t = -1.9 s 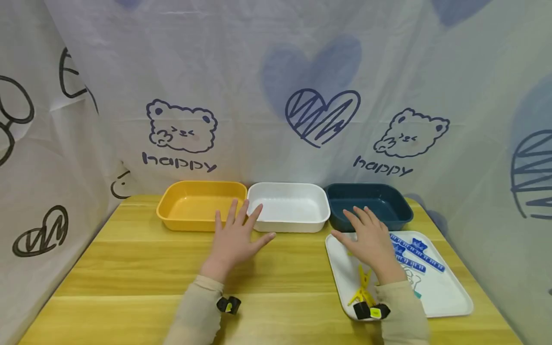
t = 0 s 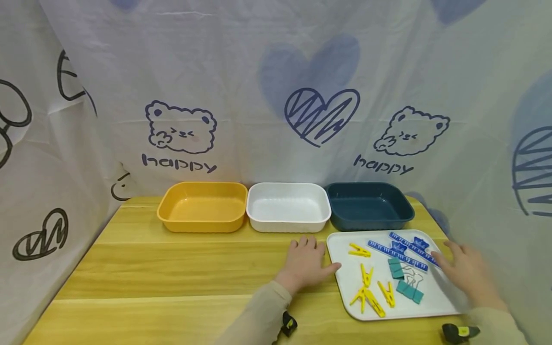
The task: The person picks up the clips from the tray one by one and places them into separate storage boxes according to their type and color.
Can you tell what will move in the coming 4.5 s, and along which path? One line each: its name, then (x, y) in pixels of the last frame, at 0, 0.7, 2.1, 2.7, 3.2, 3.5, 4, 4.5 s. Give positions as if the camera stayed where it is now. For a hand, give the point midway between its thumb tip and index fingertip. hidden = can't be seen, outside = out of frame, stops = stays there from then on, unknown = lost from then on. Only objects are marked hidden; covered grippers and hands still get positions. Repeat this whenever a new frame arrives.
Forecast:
white tray: (398, 274) (397, 274) (378, 277) (355, 278) (335, 278) (324, 277) (309, 277) (298, 278)
left hand: (326, 253) (329, 261) (308, 263) (287, 266) (267, 267) (258, 267) (244, 268) (234, 269)
right hand: (429, 243) (438, 253) (416, 263) (397, 266) (380, 266) (370, 265) (358, 265) (348, 266)

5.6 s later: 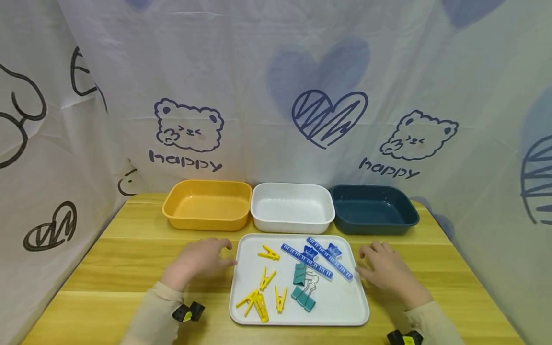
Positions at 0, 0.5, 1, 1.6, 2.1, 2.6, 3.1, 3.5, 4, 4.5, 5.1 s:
yellow clothespin: (270, 254) (270, 254) (270, 254) (270, 254) (270, 254) (270, 254) (270, 254) (269, 254) (272, 251) (272, 247) (258, 233)
left hand: (234, 251) (215, 222) (191, 194) (185, 194) (188, 200) (190, 204) unknown
right hand: (352, 260) (339, 245) (316, 236) (291, 232) (279, 234) (275, 245) (276, 251) (276, 253) (278, 250) (277, 247) (264, 234)

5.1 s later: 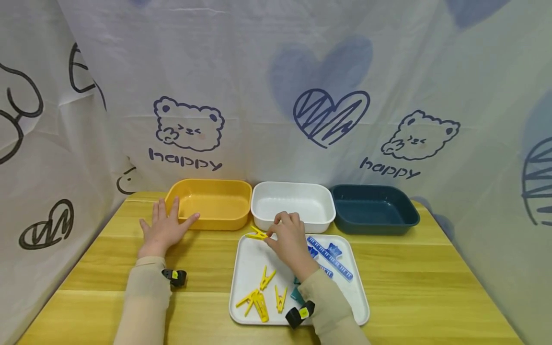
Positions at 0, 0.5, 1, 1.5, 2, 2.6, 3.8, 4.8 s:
yellow clothespin: (258, 233) (248, 216) (237, 206) (231, 200) stops
right hand: (264, 234) (256, 219) (244, 209) (238, 204) (238, 204) (238, 207) (238, 198) (233, 207)

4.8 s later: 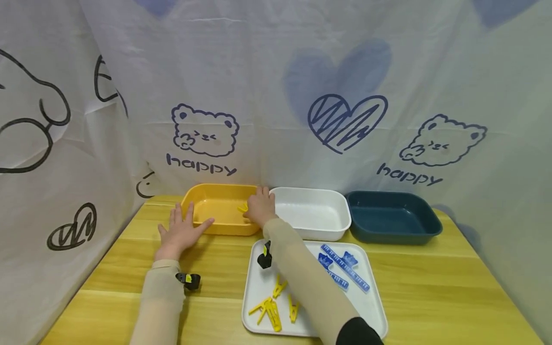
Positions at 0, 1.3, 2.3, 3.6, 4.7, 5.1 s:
yellow clothespin: (293, 310) (293, 310) (293, 310) (293, 310) (289, 303) (288, 292)
right hand: (247, 211) (254, 217) (276, 255) (289, 296) (289, 293) (289, 284)

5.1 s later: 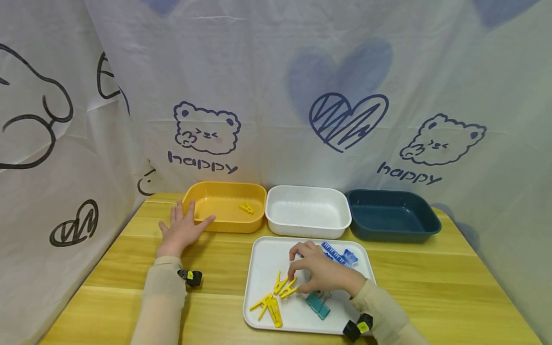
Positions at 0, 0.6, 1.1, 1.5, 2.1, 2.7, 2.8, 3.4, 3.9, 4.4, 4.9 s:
yellow clothespin: (289, 289) (285, 276) (275, 260) (265, 245) (253, 225) (245, 210) (244, 208) (239, 206) (241, 209) (242, 212) (243, 214)
right hand: (290, 282) (288, 270) (278, 255) (269, 242) (258, 224) (249, 211) (248, 210) (242, 207) (243, 209) stops

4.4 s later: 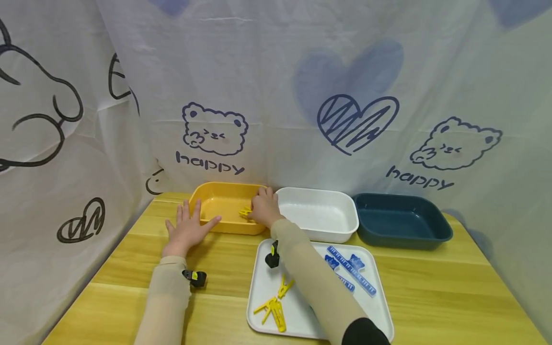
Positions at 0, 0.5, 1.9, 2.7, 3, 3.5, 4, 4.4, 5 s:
right hand: (250, 213) (251, 214) (251, 212) (249, 212) (250, 214) (255, 219) (264, 231) (269, 241) (274, 255)

